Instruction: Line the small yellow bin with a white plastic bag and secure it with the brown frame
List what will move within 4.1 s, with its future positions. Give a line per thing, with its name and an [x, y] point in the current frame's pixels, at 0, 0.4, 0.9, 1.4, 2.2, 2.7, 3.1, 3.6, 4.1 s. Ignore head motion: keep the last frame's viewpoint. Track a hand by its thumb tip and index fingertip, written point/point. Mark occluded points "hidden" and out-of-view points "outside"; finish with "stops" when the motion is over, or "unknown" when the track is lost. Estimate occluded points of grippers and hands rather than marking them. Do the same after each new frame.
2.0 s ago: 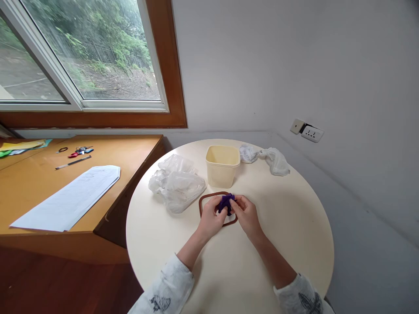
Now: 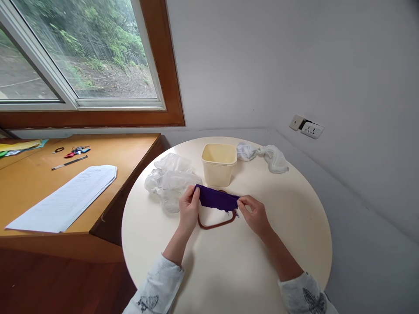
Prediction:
purple cloth: [217, 199] [218, 199] [220, 201] [220, 201] [220, 200] [226, 204] [225, 207] [226, 215] [228, 212]
left hand: [199, 188]/[203, 194] [199, 189]/[203, 194] [200, 189]/[204, 190] [199, 188]/[202, 190] [198, 188]/[201, 191] [206, 189]/[209, 194] [206, 190]/[208, 196] [225, 200]/[223, 204] [223, 202]/[231, 204]
right hand: [239, 203]/[238, 206] [241, 201]/[238, 202] [241, 200]/[239, 204] [240, 198]/[241, 207] [240, 199]/[239, 203] [240, 196]/[237, 196] [237, 199]/[237, 199] [224, 206]/[224, 205] [230, 202]/[230, 203]

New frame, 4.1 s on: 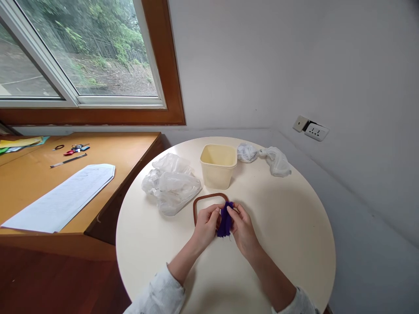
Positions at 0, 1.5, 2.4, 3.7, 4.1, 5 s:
purple cloth: [225, 221] [277, 193] [294, 195] stops
brown frame: [211, 212] [211, 212] [224, 220] [273, 210] stops
white plastic bag: [172, 184] [172, 184] [172, 184] [195, 219] [202, 216] [193, 206]
left hand: [221, 208]/[229, 210] [223, 211]/[226, 215] [188, 196]/[193, 194] [173, 214]/[170, 192] [162, 196]/[158, 199] [139, 181]/[140, 176]
right hand: [228, 208]/[228, 208] [271, 199]/[270, 188] [243, 237]/[236, 235] [219, 217]/[214, 214] [239, 200]/[239, 197] [242, 219]/[234, 221]

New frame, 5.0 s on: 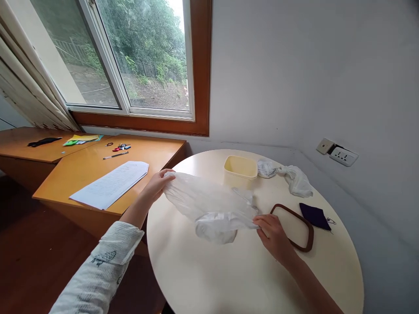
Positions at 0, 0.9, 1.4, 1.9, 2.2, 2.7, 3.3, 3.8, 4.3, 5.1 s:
white plastic bag: [213, 208] [216, 206] [230, 235] [216, 244] [214, 210] [221, 215] [232, 220] [245, 214] [305, 156] [258, 157]
left hand: [177, 176]/[177, 172] [176, 159]/[173, 173] [219, 173]/[212, 186] [209, 164]/[202, 177] [185, 154]/[180, 168] [216, 212]/[220, 177] [205, 211]/[215, 211] [199, 203]/[205, 205] [239, 153]/[238, 144] [253, 156]/[246, 157]
right hand: [260, 226]/[252, 226] [258, 239]/[242, 233] [208, 244]/[217, 196] unknown

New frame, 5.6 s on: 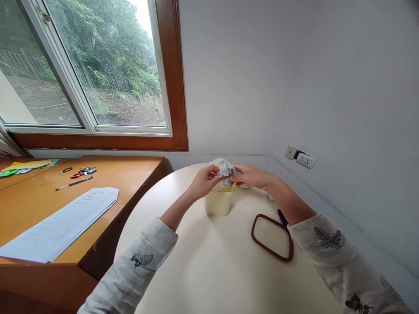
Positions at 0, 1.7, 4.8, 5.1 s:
white plastic bag: [224, 170] [221, 201] [214, 235] [215, 234]
small yellow bin: [219, 198] [219, 198] [216, 225] [214, 222]
left hand: [225, 176]/[221, 177] [186, 195]/[186, 194] [202, 223]/[210, 209] [196, 213]/[203, 194]

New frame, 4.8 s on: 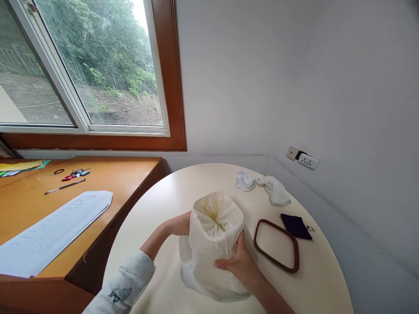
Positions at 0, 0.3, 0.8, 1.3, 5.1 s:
white plastic bag: [215, 247] [216, 250] [216, 260] [227, 274] [240, 281]
small yellow bin: [216, 235] [215, 236] [217, 242] [221, 249] [233, 257]
left hand: [201, 234]/[209, 217] [195, 225]/[201, 202] [214, 274]/[199, 257] [221, 282]/[211, 276] [233, 280]/[226, 287]

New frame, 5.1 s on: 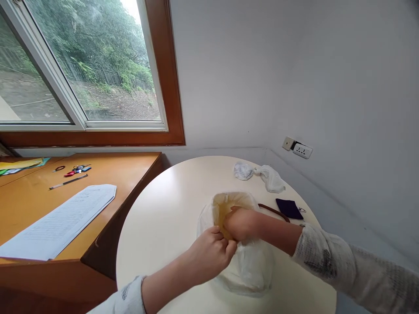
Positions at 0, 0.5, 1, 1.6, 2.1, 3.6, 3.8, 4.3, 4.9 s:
brown frame: [273, 219] [273, 219] [273, 219] [271, 223] [263, 189] [214, 195] [215, 193] [236, 181] [244, 183]
white plastic bag: [238, 247] [240, 247] [234, 233] [217, 226] [214, 232] stops
small yellow bin: [232, 230] [235, 231] [227, 217] [214, 211] stops
left hand: [233, 248]/[227, 254] [232, 248]/[226, 256] [225, 230]/[219, 234] [208, 215]/[205, 217] [196, 203]/[196, 179] [187, 207]/[194, 198] [187, 209]/[194, 199] [197, 212]/[202, 212] [220, 218]/[206, 215]

